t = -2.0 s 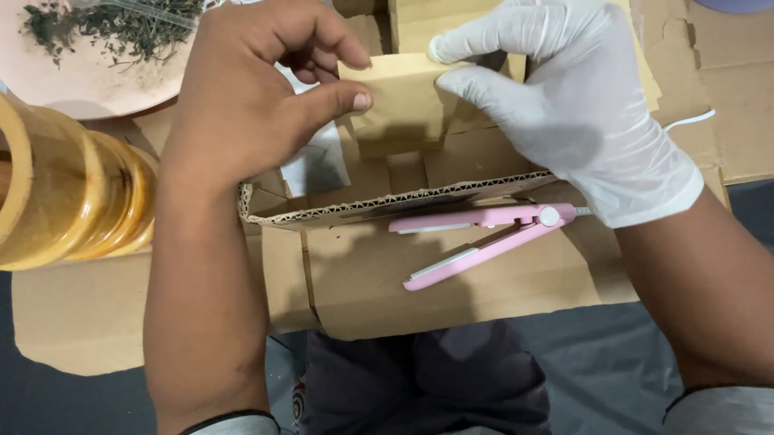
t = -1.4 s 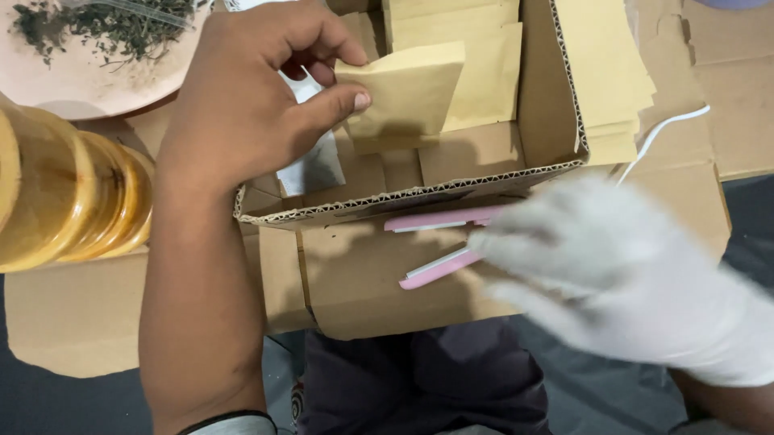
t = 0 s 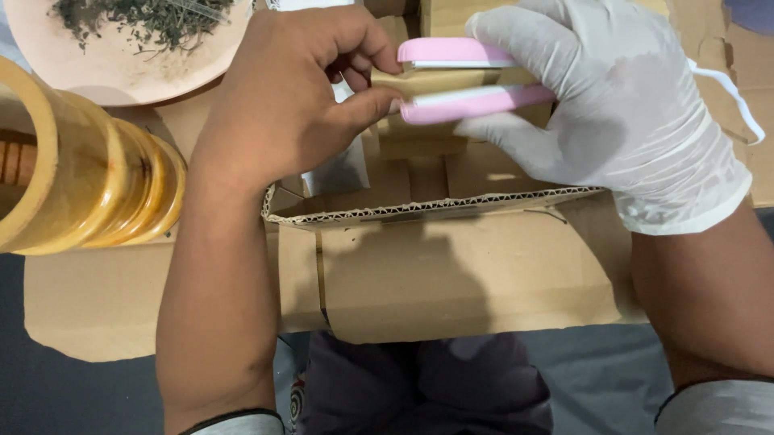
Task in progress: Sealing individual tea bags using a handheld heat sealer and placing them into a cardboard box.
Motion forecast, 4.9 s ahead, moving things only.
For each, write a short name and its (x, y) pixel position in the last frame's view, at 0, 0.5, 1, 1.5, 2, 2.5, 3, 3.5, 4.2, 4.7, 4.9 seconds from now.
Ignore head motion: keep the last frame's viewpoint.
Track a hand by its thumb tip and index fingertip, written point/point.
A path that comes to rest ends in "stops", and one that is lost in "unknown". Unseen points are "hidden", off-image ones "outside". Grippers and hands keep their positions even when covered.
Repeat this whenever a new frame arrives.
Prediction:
brown paper tea pouch: (423, 130) (419, 124) (422, 125) (421, 125) (424, 124) (434, 118) (439, 121) (430, 120) (435, 131) stops
pink handheld heat sealer: (514, 79) (508, 75) (500, 71) (503, 73) (504, 74) (504, 80) (503, 85) (507, 80) (500, 84) (497, 76) (499, 76)
left hand: (404, 96)/(395, 79) (403, 96)/(390, 85) (403, 98)/(388, 84) (402, 99)/(391, 91) (412, 100)/(392, 89) (437, 129)/(412, 86) (436, 120)/(411, 101) (420, 135)/(408, 87) (441, 124)/(439, 92) (430, 109)/(425, 99) (433, 111)/(421, 106)
right hand: (471, 120)/(486, 23) (476, 93)/(479, 25) (466, 84)/(468, 17) (469, 86)/(476, 21) (466, 94)/(479, 24) (457, 91)/(481, 43) (461, 89)/(479, 44) (456, 100)/(484, 38) (467, 101)/(482, 55) (452, 114)/(480, 7) (465, 96)/(492, 40)

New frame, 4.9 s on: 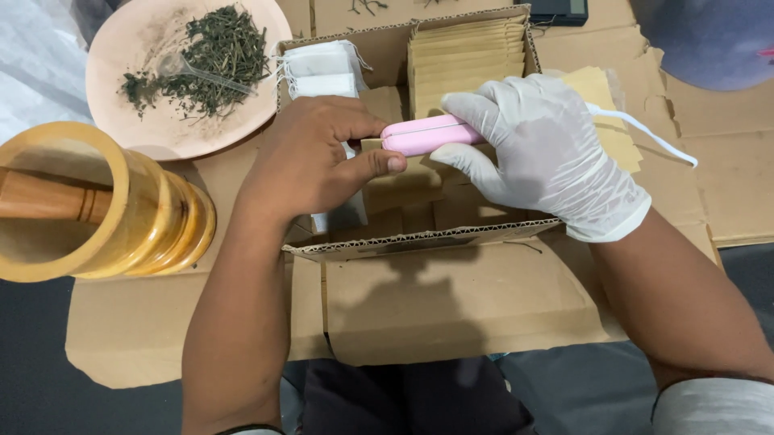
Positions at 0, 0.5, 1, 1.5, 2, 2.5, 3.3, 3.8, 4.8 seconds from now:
left hand: (409, 158)/(402, 155) (406, 172)/(401, 135) (409, 175)/(403, 146) (407, 178)/(397, 150) (397, 182)/(387, 158) (393, 180)/(380, 161) (396, 174)/(378, 166) (395, 177)/(373, 170) (395, 175)/(371, 169)
right hand: (437, 146)/(455, 106) (434, 154)/(481, 134) (433, 158)/(482, 135) (436, 157)/(468, 130) (433, 157)/(477, 136) (432, 162)/(473, 132) (432, 160)/(473, 132) (432, 160)/(478, 137) (432, 161)/(477, 137)

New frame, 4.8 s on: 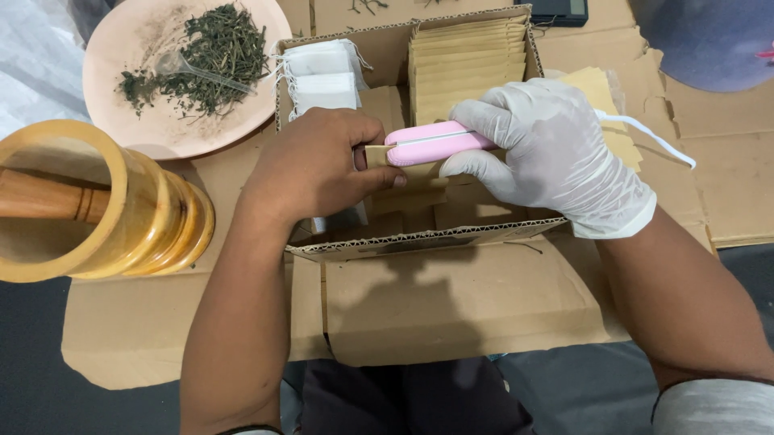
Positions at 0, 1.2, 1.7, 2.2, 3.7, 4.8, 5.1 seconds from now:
left hand: (396, 176)/(372, 169) (397, 177)/(373, 169) (399, 180)/(361, 169) (398, 180)/(363, 172) (401, 175)/(392, 160) (401, 173)/(388, 164) (399, 177)/(388, 166)
right hand: (434, 161)/(479, 138) (435, 162)/(471, 124) (432, 162)/(478, 132) (433, 166)/(465, 120) (434, 163)/(468, 126) (435, 167)/(464, 117) (432, 166)/(469, 124)

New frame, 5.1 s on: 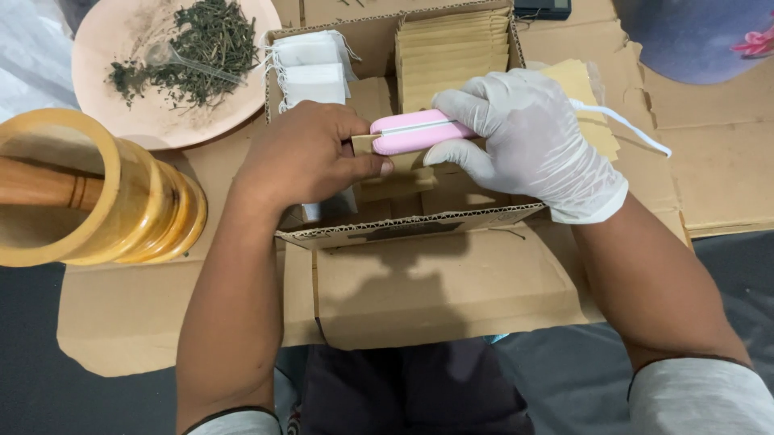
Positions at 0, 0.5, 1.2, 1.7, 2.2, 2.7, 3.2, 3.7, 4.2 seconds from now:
pink handheld heat sealer: (455, 127) (455, 133) (454, 132) (455, 131) (456, 131) (458, 123) (437, 131) stops
left hand: (387, 166)/(376, 156) (384, 176)/(389, 160) (384, 175)/(378, 155) (382, 173)/(376, 154) (382, 173)/(382, 150) (382, 167)/(394, 142) (388, 182)/(397, 168) (391, 194)/(374, 167) (387, 187)/(378, 168)
right hand: (418, 155)/(453, 115) (416, 157)/(468, 135) (416, 153)/(466, 131) (417, 154)/(463, 130) (418, 155)/(458, 126) (422, 153)/(443, 90) (405, 162)/(413, 99) (407, 167)/(418, 107) (405, 166)/(423, 113)

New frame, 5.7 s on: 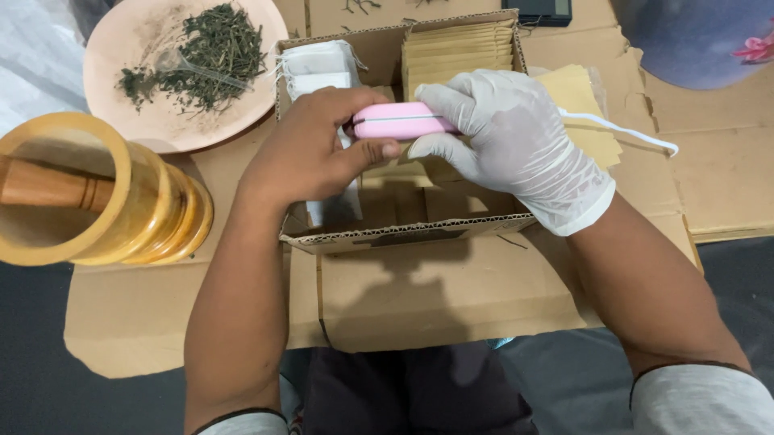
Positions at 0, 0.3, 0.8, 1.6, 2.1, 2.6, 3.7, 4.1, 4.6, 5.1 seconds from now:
left hand: (406, 146)/(393, 134) (393, 132)/(390, 107) (391, 136)/(388, 114) (389, 135)/(387, 120) (387, 137)/(387, 115) (386, 138)/(389, 116) (393, 152)/(387, 140) stops
right hand: (407, 146)/(427, 96) (422, 130)/(436, 83) (424, 128)/(433, 83) (425, 128)/(432, 84) (425, 129)/(433, 86) (425, 131)/(432, 88) stops

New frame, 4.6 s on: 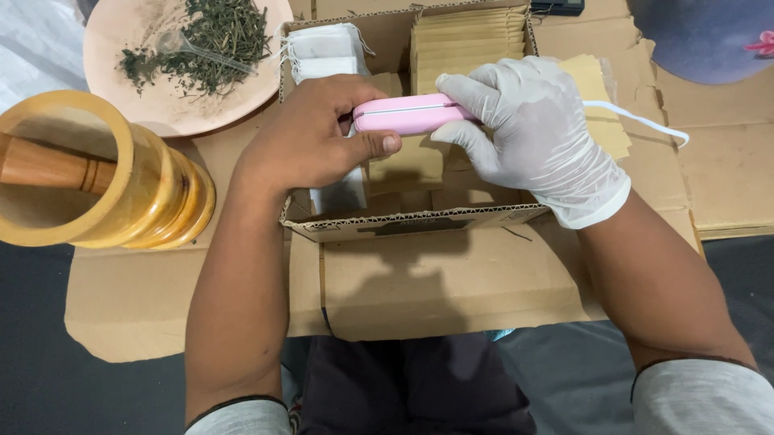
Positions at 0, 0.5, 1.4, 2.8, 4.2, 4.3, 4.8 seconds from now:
left hand: (397, 143)/(397, 123) (398, 143)/(395, 126) (398, 145)/(397, 125) (398, 147)/(396, 127) (396, 146)/(397, 125) (396, 147)/(395, 127) (387, 152)/(397, 80)
right hand: (435, 122)/(444, 82) (434, 124)/(446, 82) (434, 125)/(445, 82) (434, 124)/(447, 84) (434, 125)/(444, 87) (435, 124)/(444, 86) (440, 130)/(449, 66)

